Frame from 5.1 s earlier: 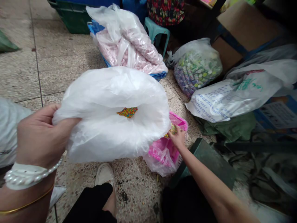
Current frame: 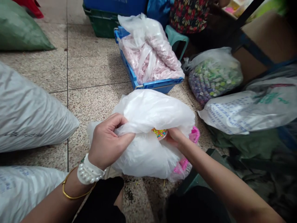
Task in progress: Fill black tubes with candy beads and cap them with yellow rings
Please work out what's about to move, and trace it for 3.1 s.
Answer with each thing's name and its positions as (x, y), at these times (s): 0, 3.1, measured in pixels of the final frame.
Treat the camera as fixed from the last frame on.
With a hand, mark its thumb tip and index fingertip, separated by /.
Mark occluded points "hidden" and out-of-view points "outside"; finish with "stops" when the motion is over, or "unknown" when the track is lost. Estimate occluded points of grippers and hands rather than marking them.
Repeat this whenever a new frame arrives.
white plastic bag of candy beads: (148, 131) (151, 142)
small white scoop bowl: (160, 133) (156, 142)
right hand: (160, 123)/(155, 121) (157, 130)/(154, 127)

